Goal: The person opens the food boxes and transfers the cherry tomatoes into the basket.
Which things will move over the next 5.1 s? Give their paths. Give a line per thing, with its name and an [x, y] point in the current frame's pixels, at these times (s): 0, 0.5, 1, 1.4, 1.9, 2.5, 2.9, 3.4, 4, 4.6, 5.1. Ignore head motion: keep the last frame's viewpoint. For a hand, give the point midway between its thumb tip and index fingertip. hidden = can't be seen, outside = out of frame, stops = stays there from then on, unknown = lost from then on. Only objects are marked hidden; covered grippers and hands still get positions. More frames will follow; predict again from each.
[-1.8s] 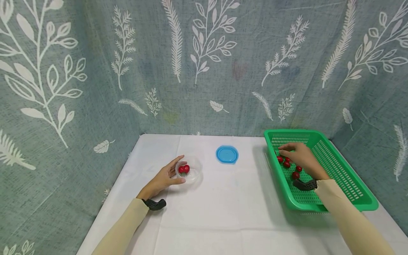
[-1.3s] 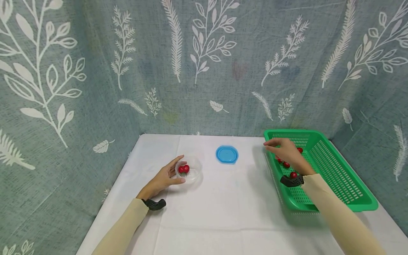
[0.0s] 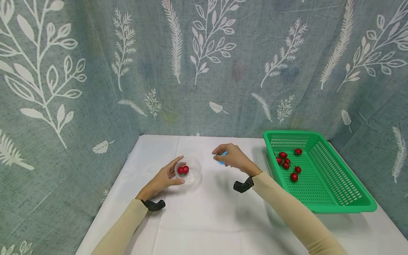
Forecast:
red cherry tomato: [180, 170] [180, 170] [180, 170] [180, 170] [183, 175] [184, 175] [185, 174] [186, 175] [187, 175] [190, 171] [199, 159]
right hand: [205, 156] [192, 164] [181, 170] [176, 171] [176, 175] [176, 175] [177, 175] [178, 175] [179, 176] [182, 172] [191, 160]

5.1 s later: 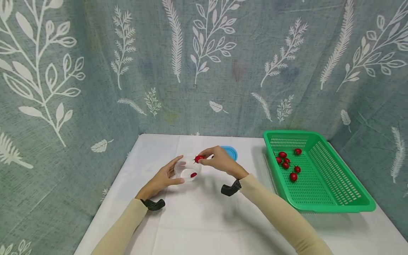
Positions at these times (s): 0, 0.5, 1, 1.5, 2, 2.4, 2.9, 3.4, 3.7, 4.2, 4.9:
red cherry tomato: [199, 159] [211, 150] [228, 145] [247, 143] [264, 144] [274, 146] [283, 150] [287, 155] [287, 157] [287, 173] [287, 173]
right hand: [190, 160] [203, 150] [220, 146] [238, 144] [255, 145] [265, 147] [273, 149] [278, 155] [278, 158] [279, 158] [265, 148]

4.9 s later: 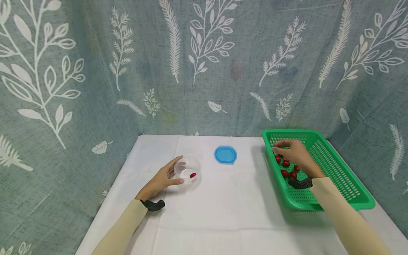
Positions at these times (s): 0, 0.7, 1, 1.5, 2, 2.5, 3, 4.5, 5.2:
red cherry tomato: [193, 175] [193, 175] [193, 175] [193, 175] [193, 175] [193, 175] [191, 175] [192, 170] [202, 159]
right hand: [264, 147] [232, 149] [217, 152] [200, 161] [186, 170] [181, 173] [181, 176] [184, 171] [194, 161]

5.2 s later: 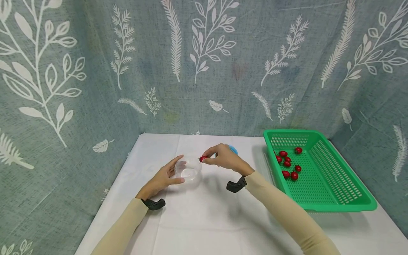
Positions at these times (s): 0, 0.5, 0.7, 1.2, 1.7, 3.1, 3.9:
red cherry tomato: [203, 159] [214, 152] [219, 150] [236, 147] [257, 146] [284, 154] [285, 156]
right hand: [195, 161] [206, 155] [211, 153] [227, 148] [248, 147] [276, 155] [279, 158]

